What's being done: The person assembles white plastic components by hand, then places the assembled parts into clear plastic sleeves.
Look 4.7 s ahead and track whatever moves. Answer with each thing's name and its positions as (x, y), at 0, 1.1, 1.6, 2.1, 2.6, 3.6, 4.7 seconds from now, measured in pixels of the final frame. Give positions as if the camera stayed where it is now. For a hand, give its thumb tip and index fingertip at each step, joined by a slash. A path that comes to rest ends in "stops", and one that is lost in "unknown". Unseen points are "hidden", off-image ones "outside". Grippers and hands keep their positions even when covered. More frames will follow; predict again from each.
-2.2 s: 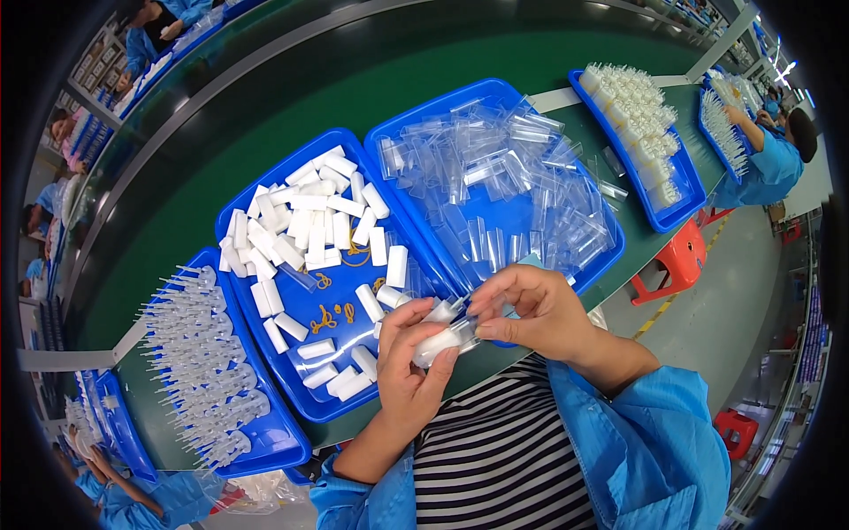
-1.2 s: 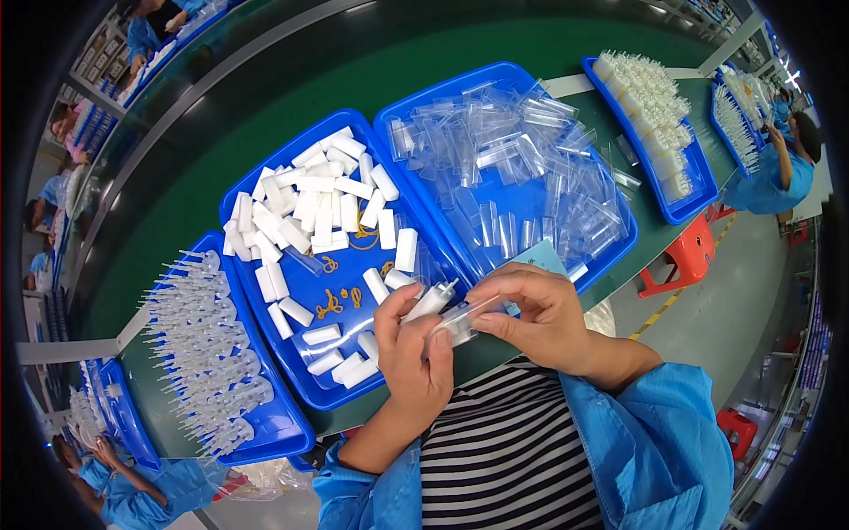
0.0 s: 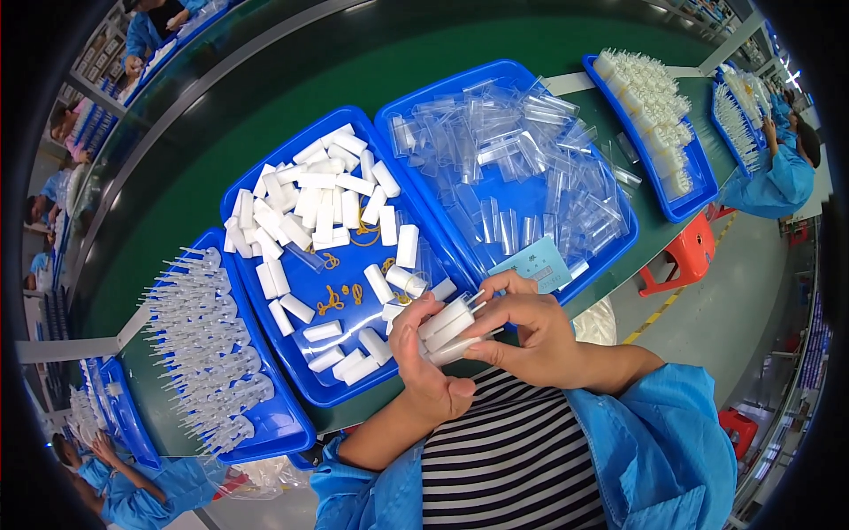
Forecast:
pronged holder filled with white pieces: (448, 330) (457, 321) (450, 330) (439, 322) (445, 321) (441, 317) (440, 313)
clear plastic sleeve: hidden hidden hidden hidden (497, 266) (472, 294) (459, 315)
left hand: (477, 388)/(404, 316) (472, 335)/(459, 307) (464, 335)/(453, 315) (457, 328)/(440, 303) (458, 326)/(447, 303) (456, 324)/(444, 305) (443, 326)/(437, 313)
right hand: (468, 359)/(468, 336) (477, 337)/(482, 327) (550, 202)/(564, 187) (527, 213)/(517, 172) (499, 265)/(490, 228) (487, 277)/(483, 263) (475, 303)/(476, 286)

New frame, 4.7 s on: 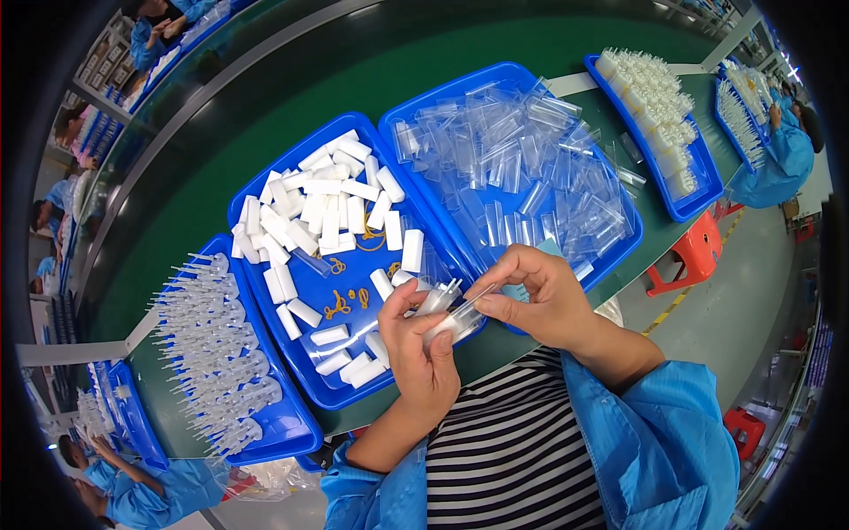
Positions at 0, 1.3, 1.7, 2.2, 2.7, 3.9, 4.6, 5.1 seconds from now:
pronged holder filled with white pieces: (444, 315) (469, 333) (514, 323) (518, 350) (403, 361) (372, 449) (425, 449) (518, 420)
clear plastic sleeve: (463, 318) (479, 345) hidden hidden hidden hidden hidden hidden
yellow rubber band: hidden hidden hidden hidden hidden (525, 374) (475, 431) (546, 364)
left hand: (448, 329)/(442, 315) (379, 356)/(409, 286) (476, 326)/(486, 286) (532, 368)/(527, 337) (446, 372)/(421, 338) (427, 459)/(412, 422) (473, 406)/(344, 356) (484, 391)/(485, 372)
right hand: (479, 306)/(481, 289) (486, 339)/(476, 282) (495, 368)/(489, 284) (521, 397)/(505, 347) (394, 272)/(389, 260) (532, 360)/(507, 386) (565, 418)/(529, 415) (497, 420)/(480, 379)

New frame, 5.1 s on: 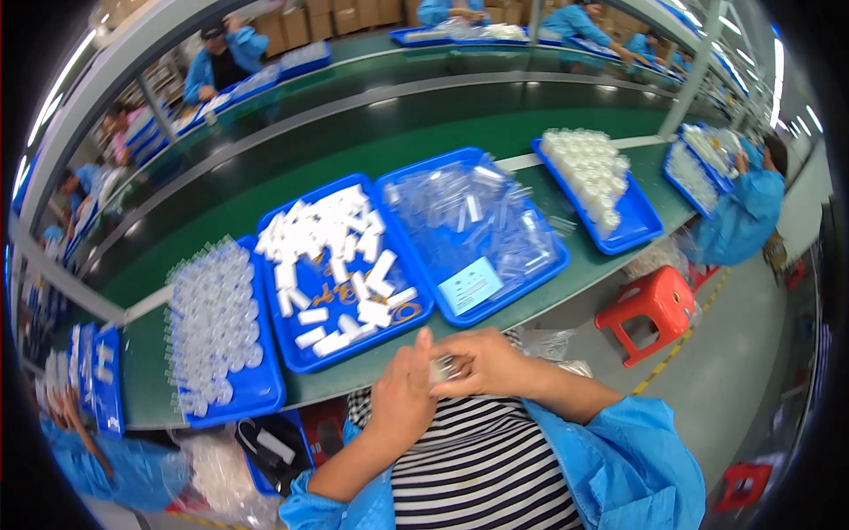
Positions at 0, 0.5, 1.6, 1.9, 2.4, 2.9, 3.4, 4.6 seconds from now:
pronged holder filled with white pieces: (446, 368) (521, 290) (633, 209) (623, 211) (595, 218) stops
yellow rubber band: (470, 330) (519, 288) hidden hidden hidden hidden hidden hidden
translucent pronged holder: hidden hidden (244, 362) (241, 355) (289, 361) (331, 360) (352, 356) (313, 391)
white plastic wedge piece: hidden hidden hidden hidden hidden (367, 300) (377, 306) (328, 380)
left hand: (430, 380)/(421, 330) (438, 392)/(422, 346) (264, 380)/(260, 366) (250, 364)/(244, 349) (293, 373)/(277, 363) (339, 379)/(333, 365) (358, 377)/(355, 359) (318, 408)/(312, 394)
right hand: (436, 394)/(423, 354) (527, 305)/(537, 277) (631, 193)/(635, 195) (594, 188)/(599, 176) (388, 328)/(375, 313) (375, 306)/(365, 293) (384, 315)/(380, 302) (353, 330)/(361, 320)

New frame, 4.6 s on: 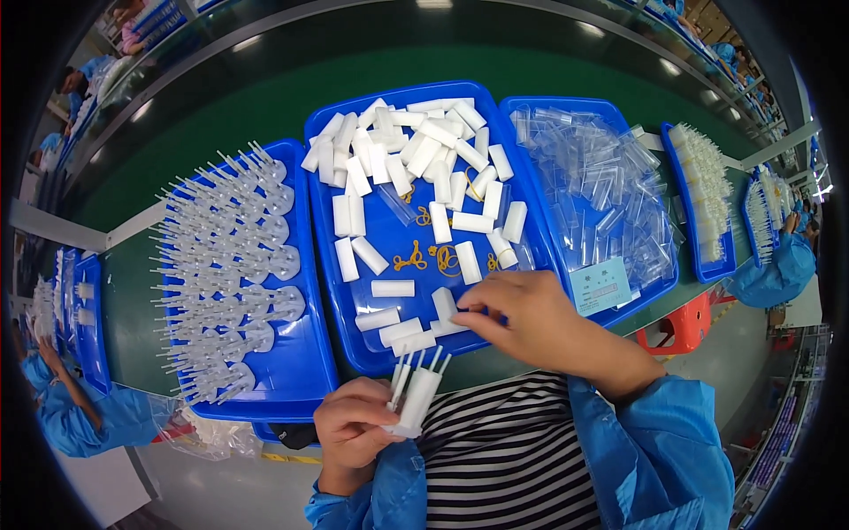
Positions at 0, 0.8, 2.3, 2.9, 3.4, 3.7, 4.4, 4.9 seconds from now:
translucent pronged holder: (405, 419) (420, 394) (449, 401) (456, 390) (468, 402) (454, 403) (449, 424) (437, 415)
white plastic wedge piece: (421, 395) (438, 371) (468, 382) (474, 375) (490, 395) (485, 399) (478, 420) (461, 403)
white plastic wedge piece: (444, 306) (459, 299) (484, 317) (485, 324) (498, 358) (474, 386) (465, 417) (453, 398)
white plastic wedge piece: (448, 327) (448, 327) (448, 327) (448, 327) (448, 327) (448, 327) (448, 327) (460, 313)
left hand: (405, 434)/(396, 415) (423, 408)/(423, 391) (444, 419)/(445, 398) (450, 408)/(454, 389) (458, 427)/(470, 408) (452, 419)/(446, 388) (448, 435)/(448, 417) (432, 435)/(433, 412)
right hand: (461, 324)/(473, 309) (480, 302)/(469, 285) (497, 316)/(498, 305) (504, 330)/(500, 318) (521, 354)/(520, 348) (501, 386)/(500, 379) (486, 409)/(484, 403) (481, 317)/(465, 304)

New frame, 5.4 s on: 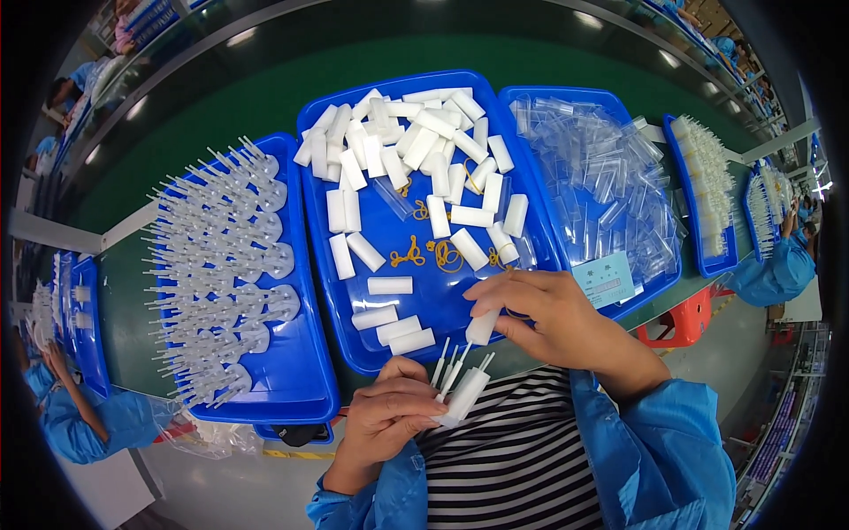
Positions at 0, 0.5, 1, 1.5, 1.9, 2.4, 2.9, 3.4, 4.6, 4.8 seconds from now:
translucent pronged holder: (446, 409) (458, 408) (453, 410) (424, 418) (397, 419) (419, 403) (443, 404) (448, 401) (392, 414) (397, 405)
white plastic wedge piece: (470, 395) (479, 393) (461, 396) (442, 398) (426, 400) (440, 386) (465, 387) (472, 382) (422, 393) hidden
white plastic wedge piece: (462, 390) (470, 387) (452, 390) (432, 392) (416, 394) (435, 380) (458, 382) hidden hidden hidden
white plastic wedge piece: (483, 325) (492, 358) (473, 388) (424, 407) (399, 393) hidden hidden hidden hidden hidden
white plastic wedge piece: (390, 285) (390, 285) (390, 285) (390, 285) (387, 281) (436, 318) (473, 326) (469, 349) (392, 381) (403, 372)
white plastic wedge piece: (365, 252) (365, 252) (365, 252) (365, 252) (365, 252) (365, 252) (365, 252) (365, 252) (372, 257) (386, 269)
left hand: (443, 430)/(444, 405) (454, 430)/(462, 409) (451, 426)/(459, 410) (423, 434)/(416, 407) (401, 434)/(387, 411) (421, 417)/(418, 403) (441, 420)/(442, 402) (448, 415)/(456, 403) (399, 426)/(380, 399) (400, 415)/(390, 398)
right hand: (495, 325)/(482, 313) (509, 345)/(500, 335) (496, 377)/(496, 360) (452, 399)/(445, 383) (406, 287)/(394, 277) (452, 318)/(436, 310) (488, 329)/(468, 317) (489, 350)/(478, 333) (386, 253)/(372, 234) (410, 268)/(388, 256)

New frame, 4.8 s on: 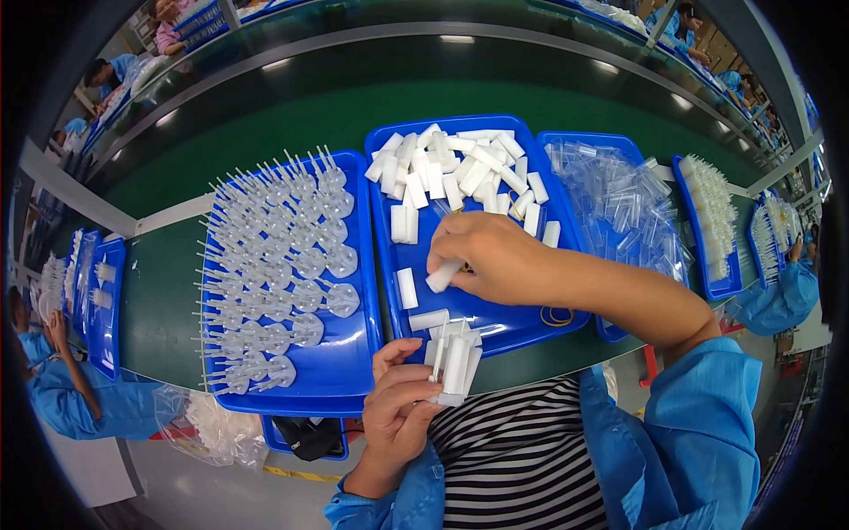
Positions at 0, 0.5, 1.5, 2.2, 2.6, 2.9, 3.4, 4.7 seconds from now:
translucent pronged holder: (448, 394) (475, 395) (521, 393) (555, 335) (602, 306) (607, 302) (578, 285) (576, 288)
white plastic wedge piece: (455, 364) (485, 368) hidden hidden hidden hidden hidden hidden
white plastic wedge piece: (444, 274) (494, 306) (554, 335) (557, 324) (603, 308) (609, 305) (583, 280) (581, 281)
left hand: (450, 404)/(442, 387) (474, 406)/(472, 391) (520, 413)/(527, 393) (547, 361)/(551, 315) (603, 320)/(613, 292) (606, 314)/(619, 290) (591, 292)/(593, 268) (587, 288)/(593, 266)
right hand: (460, 278)/(442, 266) (506, 311)/(490, 299) (567, 327)/(565, 314) (579, 328)/(586, 316) (625, 305)/(628, 299) (630, 305)/(632, 297) (623, 253)/(623, 253) (647, 270)/(649, 244)

